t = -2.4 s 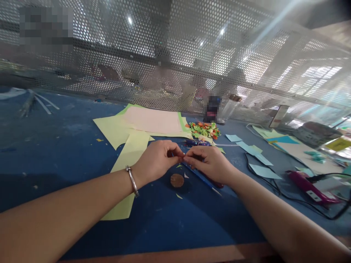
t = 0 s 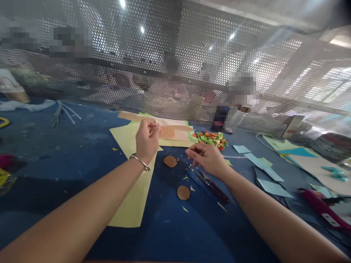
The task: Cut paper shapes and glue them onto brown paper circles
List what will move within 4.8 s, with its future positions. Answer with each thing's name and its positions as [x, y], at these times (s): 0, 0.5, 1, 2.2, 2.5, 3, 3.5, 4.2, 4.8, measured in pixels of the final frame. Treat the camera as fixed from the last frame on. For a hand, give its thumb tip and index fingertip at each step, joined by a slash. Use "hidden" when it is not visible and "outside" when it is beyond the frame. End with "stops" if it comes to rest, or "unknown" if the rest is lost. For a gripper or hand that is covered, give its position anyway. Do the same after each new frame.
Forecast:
pale pink paper sheet with cutouts: [165, 128] [179, 140] [165, 124] [157, 130] [155, 135] [158, 137] [163, 139] [170, 149] [178, 147]
brown paper circle: [170, 161] [170, 161] [170, 161] [189, 154] [185, 155] stops
left hand: [160, 125]/[157, 127] [196, 150]/[192, 152] [175, 123]/[182, 131] [182, 140]/[204, 147] [180, 142]/[198, 148] [188, 153]/[194, 154] [191, 153]/[196, 165] [185, 153]/[182, 154] [187, 154]/[186, 154]
right hand: [187, 151]/[189, 157] [199, 139]/[200, 147] [185, 153]/[184, 156] [192, 163]/[193, 153] [188, 164]/[190, 156] [189, 165]/[192, 155] [195, 158]/[194, 169] [195, 161]/[198, 170] [191, 166]/[193, 154]

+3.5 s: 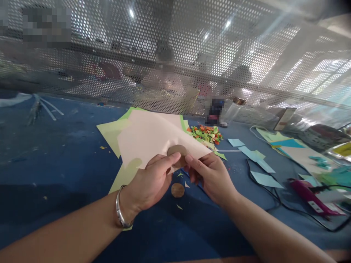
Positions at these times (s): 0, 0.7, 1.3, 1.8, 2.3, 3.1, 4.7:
pale pink paper sheet with cutouts: [152, 137] [161, 148] [169, 145] [169, 141] [165, 143] [159, 147] [151, 145]
brown paper circle: [177, 155] [175, 154] [177, 155] [168, 148] [169, 149] [173, 152] [183, 160]
dark red thread snips: [208, 184] [208, 184] [208, 184] [208, 184] [204, 179] [199, 160] [201, 165]
left hand: [183, 153]/[187, 167] [176, 152]/[174, 153] [179, 153]/[178, 153] [170, 146]/[165, 149] [170, 147]/[165, 151] [175, 152]/[173, 151] [182, 166]/[174, 165]
right hand: [187, 157]/[187, 169] [188, 160]/[192, 169] [184, 166]/[186, 153] [194, 168]/[195, 166] [211, 185]/[212, 187] [198, 166]/[195, 168] [202, 165]/[203, 181]

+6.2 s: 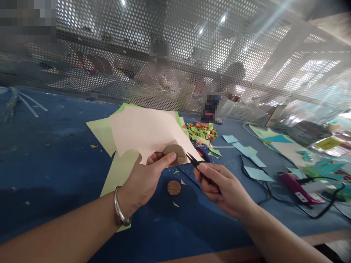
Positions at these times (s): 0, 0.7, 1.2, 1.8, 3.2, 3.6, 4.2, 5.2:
pale pink paper sheet with cutouts: [149, 134] [157, 136] [154, 129] [155, 132] [160, 129] [163, 135] [173, 147] [179, 150]
brown paper circle: [175, 154] [183, 162] [182, 162] [184, 166] [182, 168] [183, 172] [186, 165] [189, 170]
dark red thread snips: [197, 164] [201, 167] [200, 165] [199, 166] [191, 155] [192, 158] [201, 159] [200, 168]
left hand: [177, 153]/[166, 152] [185, 160]/[177, 160] [187, 162]/[181, 158] [186, 164]/[181, 161] [185, 167]/[189, 166] [190, 174]/[188, 176] [192, 162]/[189, 159] [195, 170]/[195, 164]
right hand: [200, 164]/[200, 181] [201, 164]/[202, 182] [202, 166]/[204, 182] [202, 168]/[205, 183] [189, 163]/[194, 168] [188, 166]/[190, 167] [199, 167]/[198, 170] [202, 173]/[201, 184]

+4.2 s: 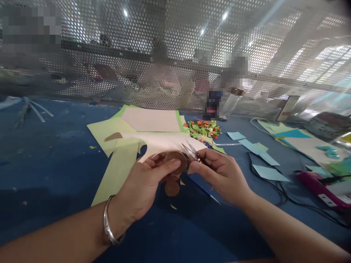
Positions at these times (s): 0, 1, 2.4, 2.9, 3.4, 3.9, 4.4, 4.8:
pale pink paper sheet with cutouts: [162, 142] [167, 145] [169, 154] [160, 161] [154, 157] [152, 144] [153, 147] [159, 149]
brown paper circle: [176, 162] [179, 167] [180, 173] [185, 175] [181, 172] [169, 172] [173, 171] [178, 171]
dark red thread snips: [195, 156] [194, 166] [199, 169] [203, 170] [201, 164] [191, 166] [192, 164] [194, 164]
left hand: [183, 158]/[181, 155] [186, 168]/[186, 160] [185, 169]/[187, 159] [184, 182]/[178, 170] [188, 172]/[182, 168] [183, 175]/[180, 162] [189, 176]/[196, 164] [192, 175]/[193, 162]
right hand: [192, 164]/[193, 168] [194, 171]/[195, 184] [200, 175]/[211, 186] [202, 176]/[212, 187] [198, 173]/[210, 180] [191, 174]/[196, 179] [195, 171]/[201, 179] [198, 171]/[206, 179]

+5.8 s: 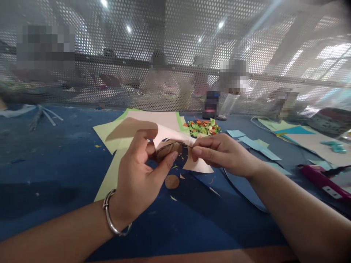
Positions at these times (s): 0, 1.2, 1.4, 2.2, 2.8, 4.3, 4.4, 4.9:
pale pink paper sheet with cutouts: [162, 134] [160, 141] [160, 143] [154, 150] stops
brown paper circle: [169, 150] [173, 151] [174, 151] [156, 135] [176, 152] [178, 156] stops
dark red thread snips: [190, 147] [191, 148] [191, 148] [192, 167] [195, 153] [195, 156] stops
right hand: [193, 152]/[196, 163] [192, 154]/[196, 165] [193, 155]/[199, 165] [192, 175]/[201, 179] [194, 160]/[199, 167] [193, 162]/[198, 169] [193, 163]/[197, 169] [194, 163]/[200, 171]

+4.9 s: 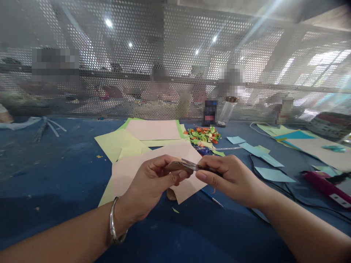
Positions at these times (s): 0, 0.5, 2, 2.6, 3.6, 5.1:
brown paper circle: [180, 168] [180, 169] [184, 173] [182, 174] [180, 175] [177, 169]
dark red thread snips: [196, 167] [196, 167] [196, 167] [197, 168] [196, 169] [190, 159]
left hand: [189, 174]/[187, 170] [188, 174]/[188, 171] [188, 173]/[189, 174] [189, 175]/[190, 175] [189, 178]/[191, 179] [183, 165]/[184, 171]
right hand: [195, 174]/[202, 181] [196, 174]/[203, 182] [197, 174]/[204, 183] [197, 177]/[206, 185] [196, 176]/[206, 184] [189, 166]/[193, 173]

